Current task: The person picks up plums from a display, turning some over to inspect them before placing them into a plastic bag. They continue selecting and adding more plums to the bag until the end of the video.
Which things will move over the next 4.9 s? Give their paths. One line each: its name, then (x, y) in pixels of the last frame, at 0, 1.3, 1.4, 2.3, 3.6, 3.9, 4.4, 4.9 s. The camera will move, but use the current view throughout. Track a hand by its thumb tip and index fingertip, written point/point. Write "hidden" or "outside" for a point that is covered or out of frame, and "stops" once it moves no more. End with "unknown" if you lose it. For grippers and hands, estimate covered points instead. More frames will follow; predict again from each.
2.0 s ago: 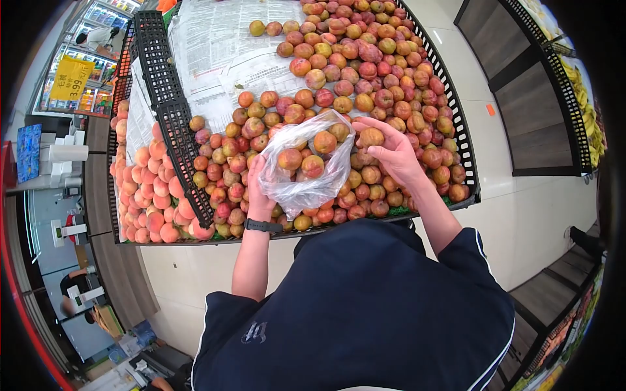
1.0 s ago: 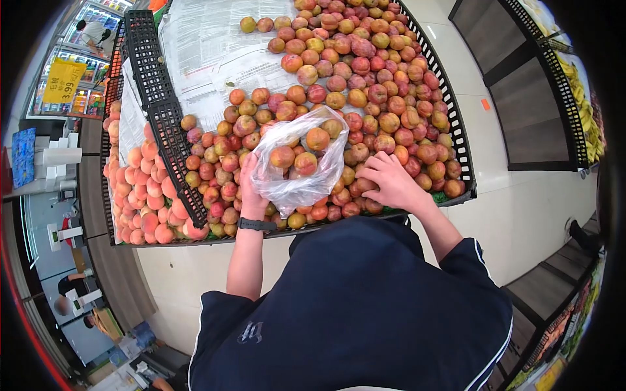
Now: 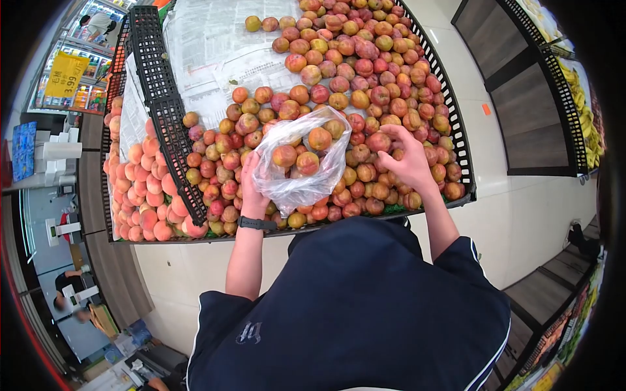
clear plastic bag: (301, 161) (286, 162) (287, 161) (298, 158) (301, 162) (295, 164) (297, 163) (307, 164)
red-yellow plum: (379, 143) (288, 142) (295, 141) (297, 141) (303, 141) (301, 140) (300, 140) (303, 144)
olive-orange plum: hidden hidden hidden hidden (356, 126) (318, 144) (299, 165) (310, 166)
left hand: (254, 154)/(262, 148) (231, 128)/(239, 124) (227, 131)/(236, 125) (235, 143)/(249, 132) (253, 156)/(259, 152) (248, 153)/(256, 149) (250, 151)/(262, 146) (253, 156)/(261, 151)
right hand: (381, 154)/(382, 130) (302, 161)/(293, 144) (317, 173)/(312, 161) (372, 126)/(374, 122) (373, 128)/(351, 114) (321, 156)/(314, 132) (304, 176)/(298, 157) (323, 176)/(321, 172)

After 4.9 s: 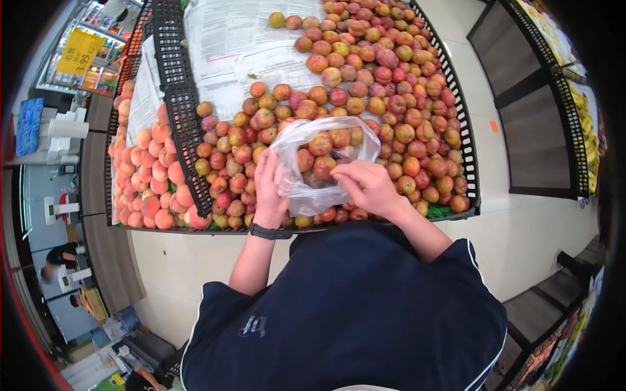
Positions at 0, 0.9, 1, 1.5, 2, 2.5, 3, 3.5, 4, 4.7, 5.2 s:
reddish plum: hidden (404, 133) (403, 135) (396, 136) (344, 158) (344, 167) (341, 169) (342, 169) (341, 168) (342, 169) hidden
orange-red plum: hidden hidden hidden hidden hidden hidden hidden (414, 149) (416, 150) (393, 153) (346, 153)
left hand: (269, 151)/(276, 148) (272, 158)/(281, 149) (271, 159)/(280, 150) (271, 159)/(280, 150) (265, 152)/(282, 143) (270, 149)/(283, 142) (274, 151)/(286, 146) (270, 153)/(283, 143) (270, 154)/(284, 147) (270, 153)/(285, 144) (272, 141)/(290, 130)
right hand: (338, 178)/(337, 174) (399, 147)/(406, 123) (397, 146)/(403, 124) (417, 127)/(381, 126) (344, 172)/(342, 143) (353, 169)/(344, 153) (360, 163)/(354, 154) (423, 152)/(421, 147) (407, 172)/(414, 153) (398, 166)/(394, 138) (348, 168)/(349, 139)

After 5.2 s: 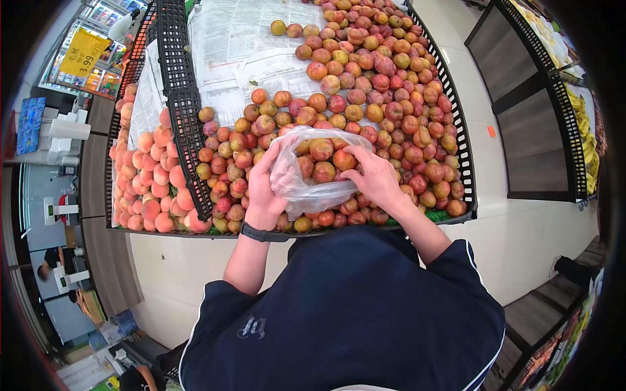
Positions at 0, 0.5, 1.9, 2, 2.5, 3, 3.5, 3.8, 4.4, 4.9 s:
red-yellow plum: (321, 149) (322, 149) (333, 151) stops
orange-red plum: (344, 158) (348, 159) (354, 158) stops
red-green plum: hidden hidden (391, 128) (389, 128) (379, 134) (316, 144) stops
left hand: (272, 146)/(291, 136) (270, 137)/(288, 125) (275, 162)/(293, 152) (275, 161)/(293, 151) (277, 161)/(295, 150) (277, 142)/(296, 130) (273, 155)/(292, 140) (273, 159)/(292, 145) (273, 161)/(290, 158) (275, 161)/(291, 157)
right hand: (346, 173)/(347, 144) (369, 177)/(356, 169) (389, 138)/(392, 117) (391, 140)/(390, 116) (394, 131)/(375, 126) (313, 154)/(309, 135) (399, 127)/(392, 120) (395, 155)/(393, 150) (406, 153)/(402, 146) (406, 150)/(398, 140)

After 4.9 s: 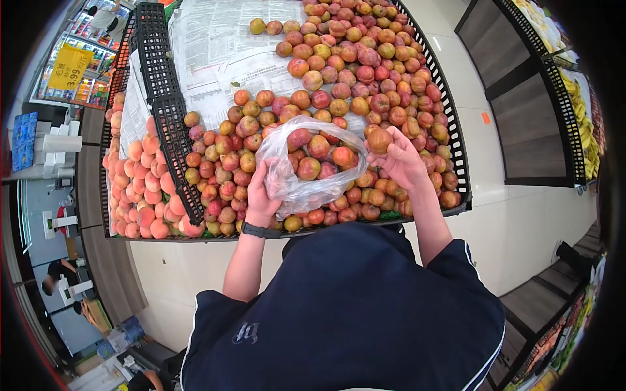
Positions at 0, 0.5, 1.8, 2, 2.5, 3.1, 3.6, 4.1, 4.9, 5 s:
red-brown plum: (379, 141) (371, 144) (299, 147) stops
small red plum: (372, 131) (372, 131) (372, 131) (371, 132) (375, 120) (374, 119) (371, 130) (325, 179) hidden hidden
right hand: (392, 144)/(383, 133) (377, 153)/(375, 135) (382, 131)/(382, 117) (370, 144)/(369, 127) (392, 117)/(371, 108) (387, 119)/(373, 107) (366, 143)/(371, 115) (328, 190)/(320, 176) (361, 114)/(357, 99) (361, 114)/(356, 97)

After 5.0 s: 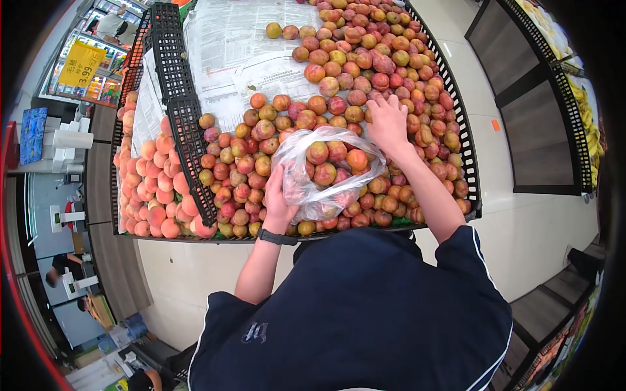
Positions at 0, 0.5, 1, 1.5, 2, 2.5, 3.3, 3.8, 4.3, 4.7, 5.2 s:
yellow plum: (371, 114) (372, 126) (362, 140) (344, 176) (347, 176) (360, 183) stops
orange plum: hidden hidden hidden hidden hidden hidden (428, 130) (403, 141) (340, 185) (337, 192) (335, 193)
left hand: (277, 167)/(290, 159) (278, 166)/(291, 159) (274, 163)/(290, 152) (276, 153)/(296, 139) (275, 154)/(296, 140) (278, 163)/(296, 155) stops
right hand: (376, 121)/(371, 104) (377, 138)/(371, 112) (365, 149)/(363, 130) (351, 187)/(342, 169) (385, 152)/(386, 150) (420, 132)/(416, 131) (425, 132)/(425, 121) (423, 139)/(398, 135) (343, 198)/(341, 175) (361, 182)/(357, 178) (411, 149)/(418, 131)

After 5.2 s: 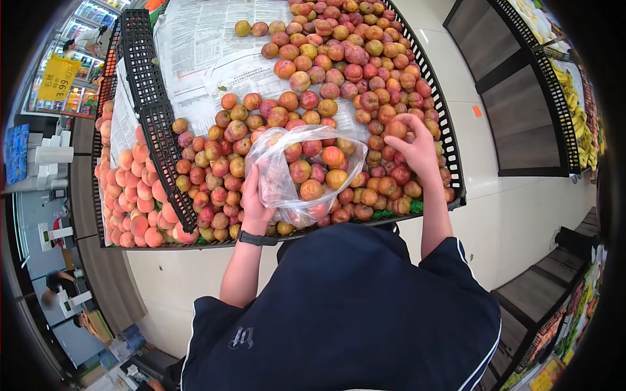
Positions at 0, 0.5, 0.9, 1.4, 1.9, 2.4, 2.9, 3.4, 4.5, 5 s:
orange-brown plum: (395, 130) (377, 126) (341, 155) (322, 175) (322, 175) (322, 184) (320, 182) (323, 190) stops
right hand: (388, 139)/(394, 121) (400, 121)/(367, 121) (344, 168)/(336, 142) (328, 182)/(320, 163) (318, 184)/(317, 163) (327, 201)/(318, 178) (323, 188)/(320, 171) (328, 206)/(322, 184) (388, 114)/(386, 109) (393, 120)/(389, 113)

